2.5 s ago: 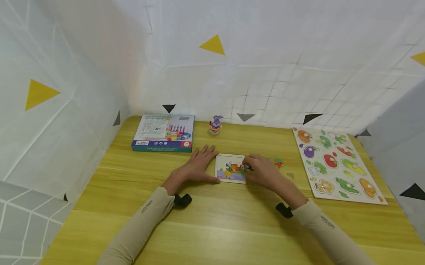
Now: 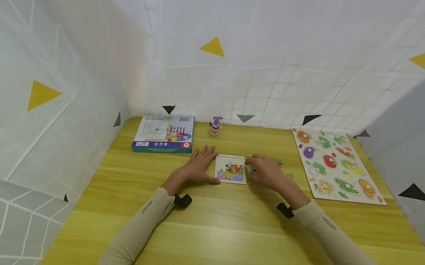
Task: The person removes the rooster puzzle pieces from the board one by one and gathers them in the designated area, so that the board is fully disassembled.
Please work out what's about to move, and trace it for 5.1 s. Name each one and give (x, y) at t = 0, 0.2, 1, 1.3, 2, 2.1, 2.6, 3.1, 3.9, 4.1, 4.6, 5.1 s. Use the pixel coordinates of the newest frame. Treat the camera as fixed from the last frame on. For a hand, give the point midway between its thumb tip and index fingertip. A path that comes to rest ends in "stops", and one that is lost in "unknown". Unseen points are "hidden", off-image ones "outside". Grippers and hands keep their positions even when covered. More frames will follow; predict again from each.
green and multicolored rooster puzzle piece: (230, 168) (230, 168) (230, 168) (230, 168) (228, 167) (228, 167) (228, 167) (230, 167) (234, 166) (237, 167) (242, 170) (249, 172)
right hand: (251, 170) (249, 170) (237, 172) (233, 170) (231, 169) (231, 170) (231, 169) (231, 169) (235, 169) (238, 170) (244, 173) (251, 174)

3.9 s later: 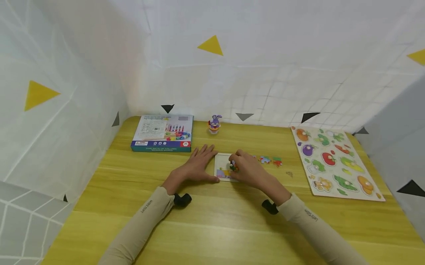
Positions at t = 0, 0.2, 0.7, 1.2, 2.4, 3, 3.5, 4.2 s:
green and multicolored rooster puzzle piece: (233, 165) (236, 166) (242, 169) (249, 171) (264, 170) stops
right hand: (235, 168) (238, 169) (244, 171) (250, 172) (268, 172) (270, 171) (269, 172) (262, 170)

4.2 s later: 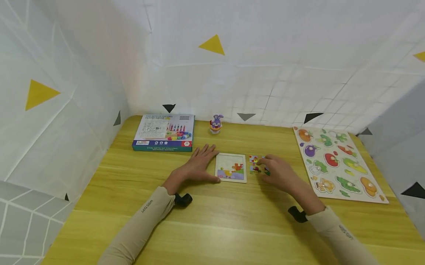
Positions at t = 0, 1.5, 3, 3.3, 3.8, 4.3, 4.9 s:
red and orange rooster puzzle piece: (238, 167) (237, 167) (237, 167) (238, 168) (242, 168) (250, 170) (258, 172)
right hand: (263, 171) (241, 168) (239, 170) (240, 169) (244, 170) (252, 172) (261, 175)

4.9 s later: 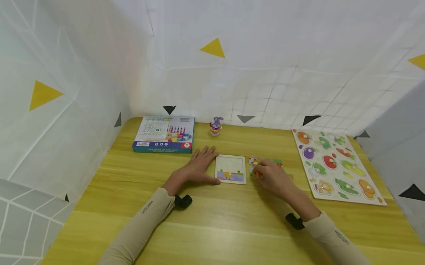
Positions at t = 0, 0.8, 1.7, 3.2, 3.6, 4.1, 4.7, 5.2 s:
red and orange rooster puzzle piece: (258, 174) (271, 173) (279, 174) hidden hidden (280, 174) stops
right hand: (260, 177) (272, 177) (282, 177) (266, 174) (257, 175) (250, 174) (238, 174) (231, 173)

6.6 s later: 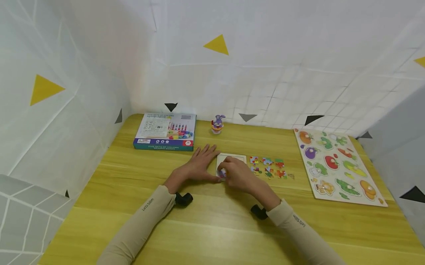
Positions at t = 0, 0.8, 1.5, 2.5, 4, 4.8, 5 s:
purple corner puzzle piece: (222, 174) (224, 172) (232, 175) (249, 180) (254, 182) hidden hidden
right hand: (226, 175) (225, 174) (232, 177) (251, 182) (251, 180) (237, 176) (235, 175)

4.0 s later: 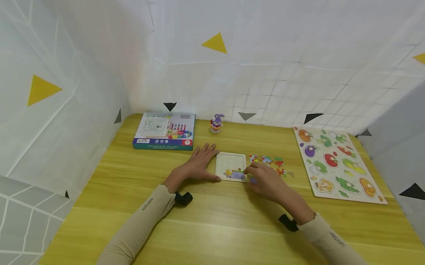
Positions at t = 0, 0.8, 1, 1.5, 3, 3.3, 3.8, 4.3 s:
purple and yellow puzzle piece: (230, 174) (230, 174) (230, 174) (229, 173) (232, 172) (234, 173) (241, 176) (249, 178)
right hand: (251, 179) (237, 175) (235, 174) (230, 175) (233, 174) (234, 176) (242, 179) (250, 181)

